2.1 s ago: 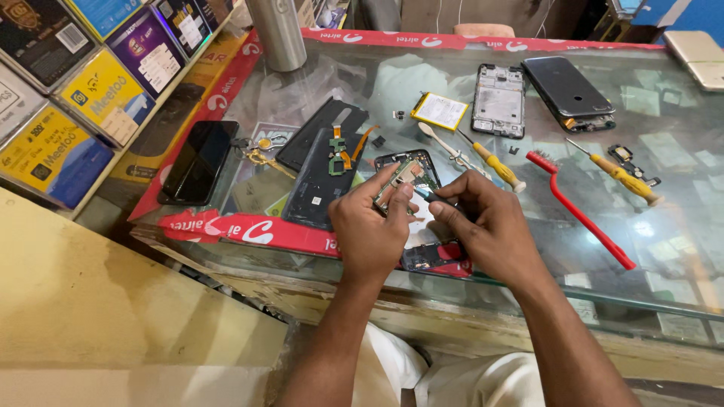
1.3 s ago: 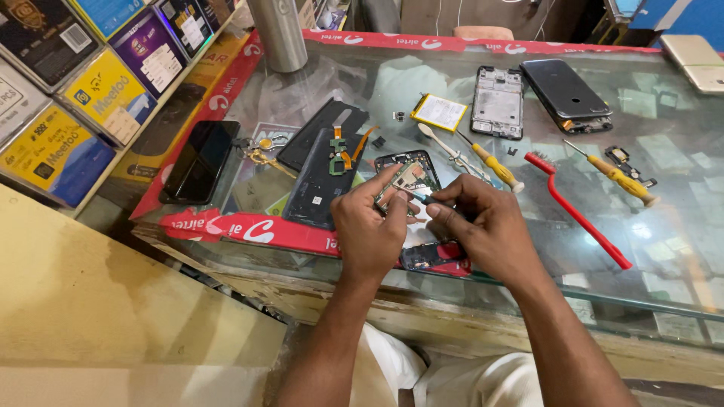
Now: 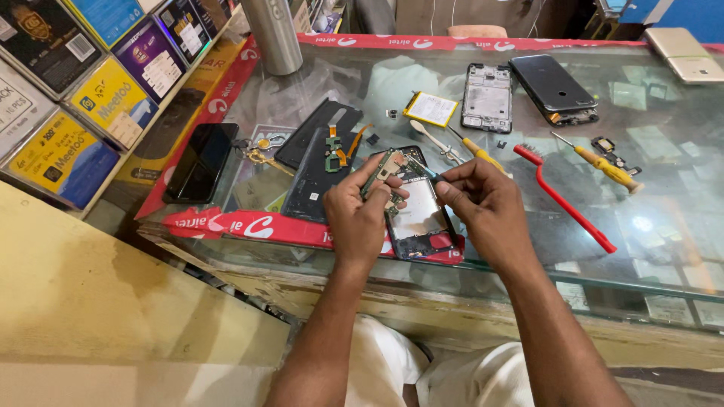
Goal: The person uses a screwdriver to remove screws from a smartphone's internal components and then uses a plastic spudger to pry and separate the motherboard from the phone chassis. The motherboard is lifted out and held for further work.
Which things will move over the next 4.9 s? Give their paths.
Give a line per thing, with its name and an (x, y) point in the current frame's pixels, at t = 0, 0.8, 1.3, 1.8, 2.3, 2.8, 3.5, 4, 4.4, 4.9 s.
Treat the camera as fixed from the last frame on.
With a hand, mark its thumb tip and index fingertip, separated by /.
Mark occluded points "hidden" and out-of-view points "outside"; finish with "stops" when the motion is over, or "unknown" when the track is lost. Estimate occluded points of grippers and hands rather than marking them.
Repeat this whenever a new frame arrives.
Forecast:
green phone motherboard: (388, 172) (362, 167) (362, 177) (359, 168) (365, 161) (379, 146) (376, 146) (377, 146) (386, 146) (392, 148)
black and teal screwdriver: (441, 181) (531, 166) (526, 172) (506, 163) (564, 214) (554, 173) stops
white toothbrush: (443, 148) (443, 148) (443, 148) (443, 148) (443, 148) (443, 148) (443, 148) (446, 150) (448, 198) (467, 237)
left hand: (385, 185)/(393, 155) (355, 168)/(358, 142) (360, 176)/(357, 146) (365, 176)/(361, 139) (370, 170)/(360, 153) (383, 178)/(390, 148) (381, 177)/(387, 147) (382, 174)/(388, 144) (375, 156)/(389, 141) (382, 154)/(396, 142)
right hand: (441, 188)/(443, 184) (518, 156)/(502, 187) (527, 171)/(514, 205) (497, 172)/(504, 170) (558, 236)/(569, 204) (605, 223)/(598, 186) (602, 151)/(600, 144) (469, 166)/(466, 139) (491, 207)/(464, 187) (499, 218)/(473, 220)

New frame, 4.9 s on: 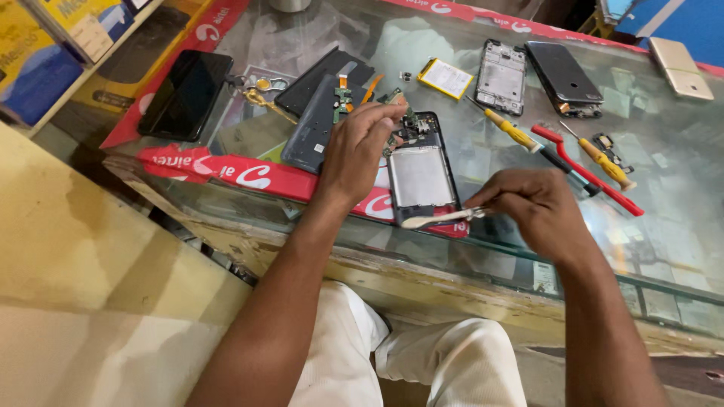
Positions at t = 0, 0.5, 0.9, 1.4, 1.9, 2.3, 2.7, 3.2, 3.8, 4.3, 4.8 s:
green phone motherboard: (395, 115) (398, 115) (400, 114) (392, 121) (382, 119) (386, 120) (388, 123) (384, 121) (384, 120) (378, 118) (373, 116)
white toothbrush: (469, 214) (479, 194) (489, 230) (471, 238) (456, 213) (469, 259) (476, 210) (460, 217) (477, 220) (503, 195) (497, 163)
open black phone chassis with silver plate: (421, 172) (421, 172) (409, 181) (410, 181) (408, 182) (410, 184) (410, 184) (408, 185) stops
left hand: (384, 120)/(398, 110) (389, 126)/(404, 114) (389, 126)/(402, 114) (402, 162)/(401, 115) (401, 135)/(392, 111) (383, 109)/(390, 108) (383, 112)/(391, 110) (376, 113)/(386, 111) (385, 118)/(390, 108) (386, 122)/(385, 105) (381, 127)/(381, 108)
right hand: (489, 201)/(464, 201) (512, 204)/(491, 190) (513, 233)/(488, 220) (491, 240)/(473, 222) (475, 217)/(461, 203) (488, 239)/(471, 227) (509, 222)/(499, 209) (481, 218)/(472, 210) (504, 228)/(496, 216) (529, 217)/(524, 199) (429, 241)/(439, 200)

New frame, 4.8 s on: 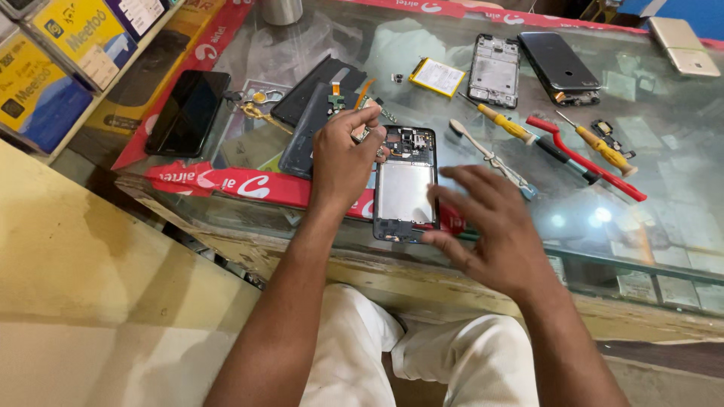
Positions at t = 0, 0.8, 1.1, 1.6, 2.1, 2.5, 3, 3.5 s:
green phone motherboard: (371, 119) (401, 141) (403, 141) (407, 145) (409, 142) (399, 136) stops
yellow screwdriver: (505, 123) (505, 123) (505, 123) (496, 120) (523, 111) (465, 140) (438, 166) (433, 162)
red angled brush: (581, 161) (581, 161) (581, 161) (581, 161) (608, 181) (601, 178) stops
left hand: (380, 129)/(379, 110) (400, 153)/(396, 124) (400, 161)/(402, 123) (400, 163)/(409, 128) (402, 162)/(409, 129) (402, 164)/(405, 119) (397, 161)/(404, 114) (407, 148)/(409, 123)
right hand: (432, 238)/(440, 197) (420, 221)/(418, 193) (430, 218)/(428, 194) (495, 131)/(503, 116) (540, 124)/(536, 117) (480, 147)/(472, 143) (433, 170)/(449, 187) (428, 172)/(449, 185)

